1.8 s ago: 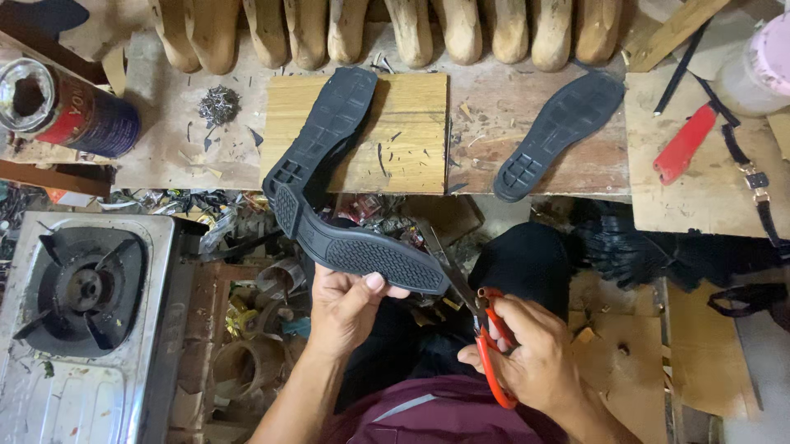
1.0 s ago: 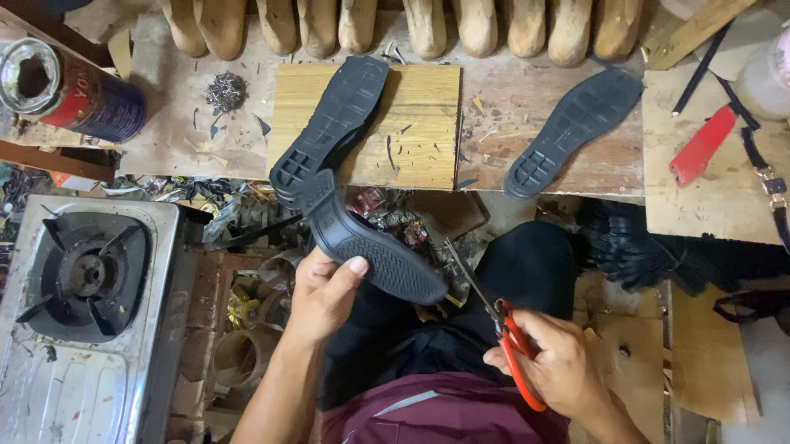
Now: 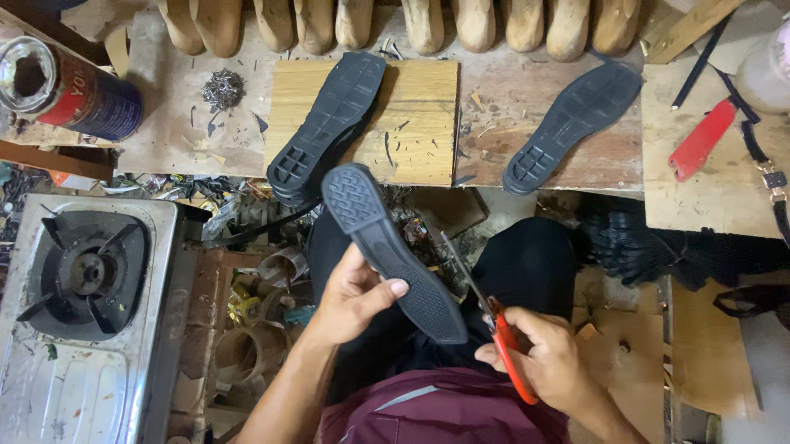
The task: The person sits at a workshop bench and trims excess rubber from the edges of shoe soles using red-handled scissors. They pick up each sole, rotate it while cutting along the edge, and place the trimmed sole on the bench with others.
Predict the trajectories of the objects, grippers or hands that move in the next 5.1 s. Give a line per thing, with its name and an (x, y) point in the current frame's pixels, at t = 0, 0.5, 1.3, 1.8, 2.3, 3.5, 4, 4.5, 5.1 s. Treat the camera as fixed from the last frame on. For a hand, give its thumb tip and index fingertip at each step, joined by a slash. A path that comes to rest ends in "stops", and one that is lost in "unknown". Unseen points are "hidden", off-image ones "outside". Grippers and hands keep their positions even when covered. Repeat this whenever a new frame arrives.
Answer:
red-handled scissors: (491, 318) (477, 311) (485, 320) (498, 316) (498, 325) (473, 310) (466, 301) (465, 303) (485, 300)
black rubber shoe sole: (393, 257) (407, 276) (414, 290) (413, 291) (410, 295) (403, 281) (427, 276) (428, 286) (391, 309)
left hand: (403, 287)/(399, 241) (377, 246)/(387, 226) (401, 292)/(416, 265) (402, 297)/(419, 266) (402, 305)/(411, 273) (372, 239)/(412, 229) (410, 273)/(424, 244) (414, 284)/(414, 255) (377, 261)/(414, 238)
right hand: (479, 352)/(492, 329) (458, 340)/(482, 326) (472, 360)/(496, 319) (484, 363)/(505, 314) (495, 370)/(514, 328) (456, 336)/(477, 317) (448, 324)/(477, 294) (448, 327)/(477, 295) (470, 338)/(496, 299)

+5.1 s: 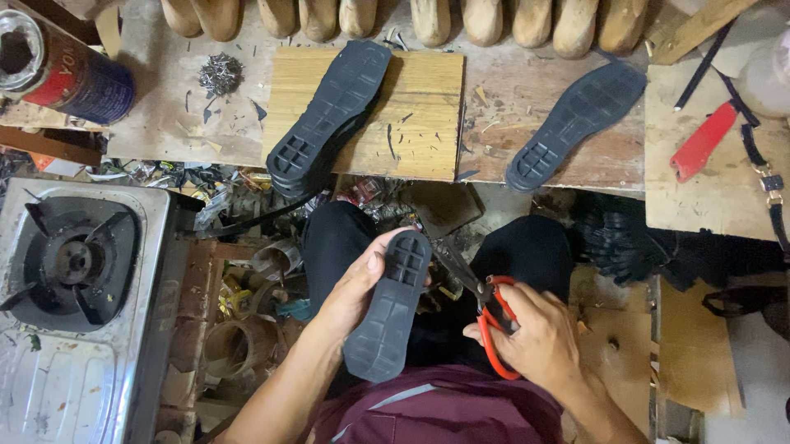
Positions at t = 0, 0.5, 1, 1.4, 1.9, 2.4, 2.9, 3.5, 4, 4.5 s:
red-handled scissors: (483, 296) (490, 302) (506, 306) (501, 294) (474, 299) (473, 288) (469, 289) (469, 286) (468, 275) (460, 278)
black rubber shoe sole: (390, 303) (385, 335) (386, 345) (394, 332) (442, 191) (569, 124) (574, 115) (581, 117) (574, 124) (574, 124)
left hand: (378, 255)/(414, 233) (381, 281)/(430, 269) (385, 291)/(427, 289) (403, 299)/(414, 281) (408, 205)/(406, 162) (519, 163)/(514, 141) (536, 187)/(546, 154) (540, 190)/(542, 151) (452, 152)/(452, 133) (459, 157)/(461, 137)
right hand: (467, 333)/(494, 296) (484, 342)/(505, 296) (510, 344)/(522, 291) (500, 330)/(514, 291) (466, 307)/(481, 295) (468, 298)/(482, 278) (464, 298)/(480, 279) (462, 293)/(478, 284) (459, 283)/(474, 262) (452, 285)/(468, 272)

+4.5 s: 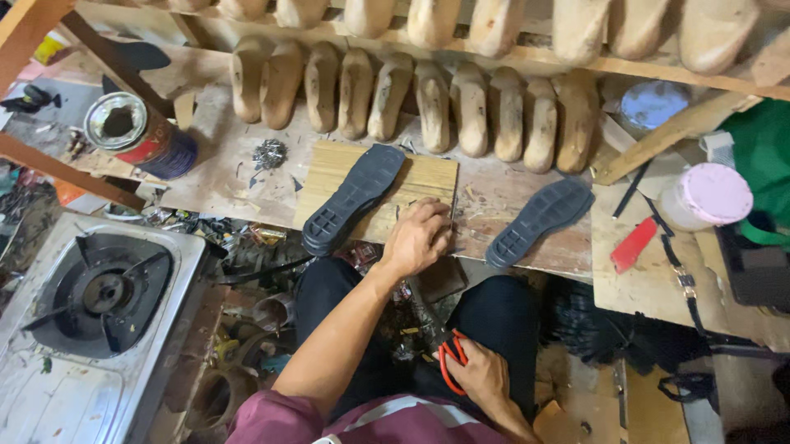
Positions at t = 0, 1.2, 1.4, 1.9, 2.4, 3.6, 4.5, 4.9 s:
red-handled scissors: (444, 342) (453, 325) (458, 330) (449, 336) (443, 343) (441, 347) (447, 330) (444, 326)
black rubber shoe sole: (353, 195) (408, 240) (374, 227) (374, 246) (362, 253) (392, 283) (392, 276) (402, 298)
left hand: (451, 234)/(453, 219) (397, 262)/(407, 252) (382, 260)/(379, 232) (382, 282)/(379, 245) (376, 275)/(375, 252) (400, 306)/(401, 283) (377, 275)/(380, 252) (387, 295)/(393, 275)
right hand: (437, 348)/(452, 337) (442, 342)/(449, 334) (445, 352)/(454, 331) (435, 370)/(453, 335) (431, 370)/(449, 355) (433, 372)/(440, 347) (429, 355)/(449, 327) (422, 357)/(450, 327)

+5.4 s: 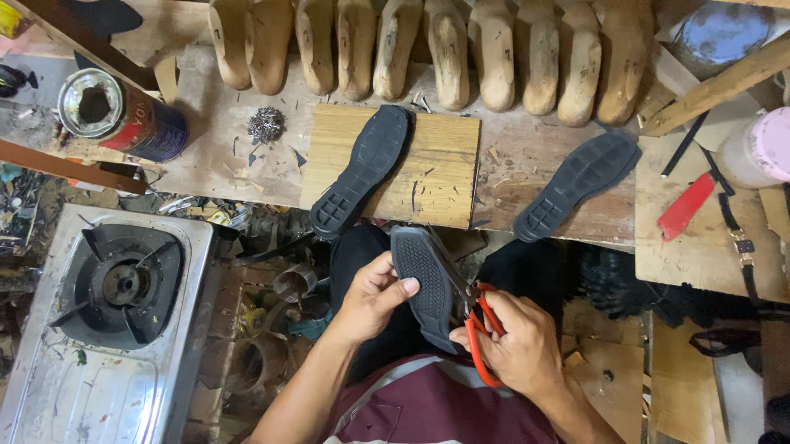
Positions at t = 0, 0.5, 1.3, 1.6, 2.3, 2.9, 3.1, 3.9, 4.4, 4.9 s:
red-handled scissors: (473, 301) (482, 309) (480, 316) (488, 319) (493, 292) (515, 281) (492, 292) (481, 314) stops
black rubber shoe sole: (427, 284) (407, 268) (410, 288) (407, 289) (442, 320) (415, 243) (355, 218) (349, 232) (368, 243) (368, 244)
left hand: (414, 285)/(422, 260) (393, 268)/(403, 249) (399, 285)/(413, 269) (394, 286)/(410, 272) (435, 311)/(451, 291) (411, 270)/(409, 235) (375, 246)/(359, 208) (363, 258)/(347, 218) (376, 271)/(368, 227) (363, 260)/(366, 227)
right hand: (452, 333)/(478, 298) (467, 337)/(486, 316) (466, 355)/(487, 316) (477, 358)/(500, 322) (476, 334)/(479, 311) (481, 316)/(490, 294) (471, 326)/(487, 290) (467, 359)/(493, 321) (468, 363)/(489, 314) (472, 356)/(494, 329)

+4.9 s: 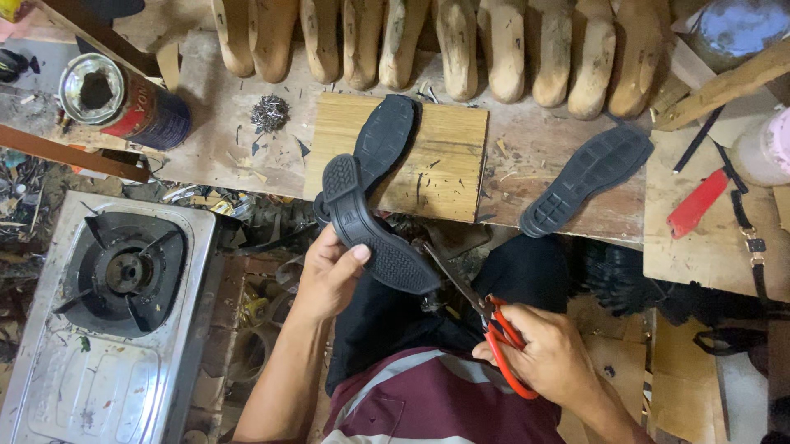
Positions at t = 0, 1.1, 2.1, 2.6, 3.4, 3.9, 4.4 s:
red-handled scissors: (488, 313) (480, 318) (464, 294) (474, 308) (492, 320) (487, 329) (503, 310)
black rubber shoe sole: (372, 237) (400, 257) (422, 275) (411, 277) (395, 286) (410, 298) (379, 275)
left hand: (365, 253)/(369, 220) (407, 272)/(403, 243) (401, 263)/(412, 247) (396, 276)/(410, 256) (387, 290)/(403, 269) (400, 308)/(402, 281) (373, 256)/(393, 219)
right hand: (474, 350)/(497, 324) (462, 346)/(477, 331) (439, 328)/(470, 288) (457, 348)/(488, 314) (481, 364)/(500, 321) (481, 371)/(500, 331) (490, 337)/(510, 320)

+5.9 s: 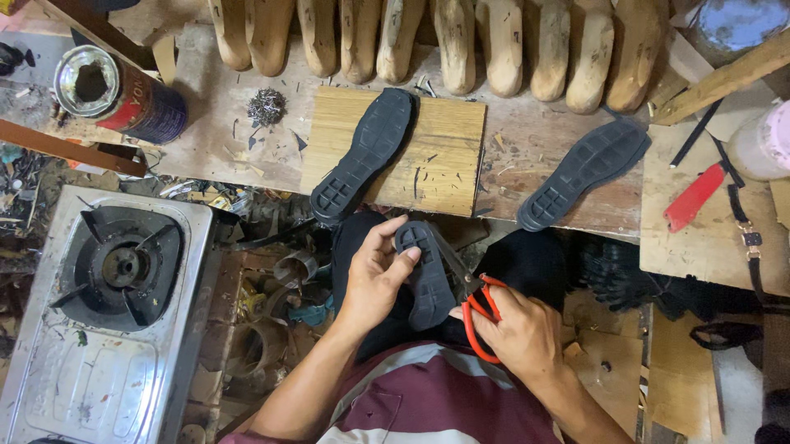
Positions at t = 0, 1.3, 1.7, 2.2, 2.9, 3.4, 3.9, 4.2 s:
red-handled scissors: (470, 290) (458, 311) (456, 309) (457, 312) (458, 310) (455, 307) (480, 287) (482, 302)
black rubber shoe sole: (426, 274) (572, 168) (578, 168) stops
black rubber shoe sole: (363, 153) (363, 153) (363, 153) (363, 153) (363, 153) (368, 151) (412, 201) (383, 193)
left hand: (416, 254)/(408, 222) (514, 200)/(505, 183) (531, 223)/(513, 195) (551, 228)/(544, 199) (499, 216)/(486, 191) (360, 170)/(348, 147) (414, 229)/(426, 212) (397, 223)/(398, 203)
right hand: (457, 312)/(488, 299) (442, 307)/(463, 311) (441, 307)/(465, 313) (441, 307)/(467, 319) (446, 304)/(466, 312) (447, 313)/(470, 323) (467, 308)/(475, 306) (469, 328)/(478, 304)

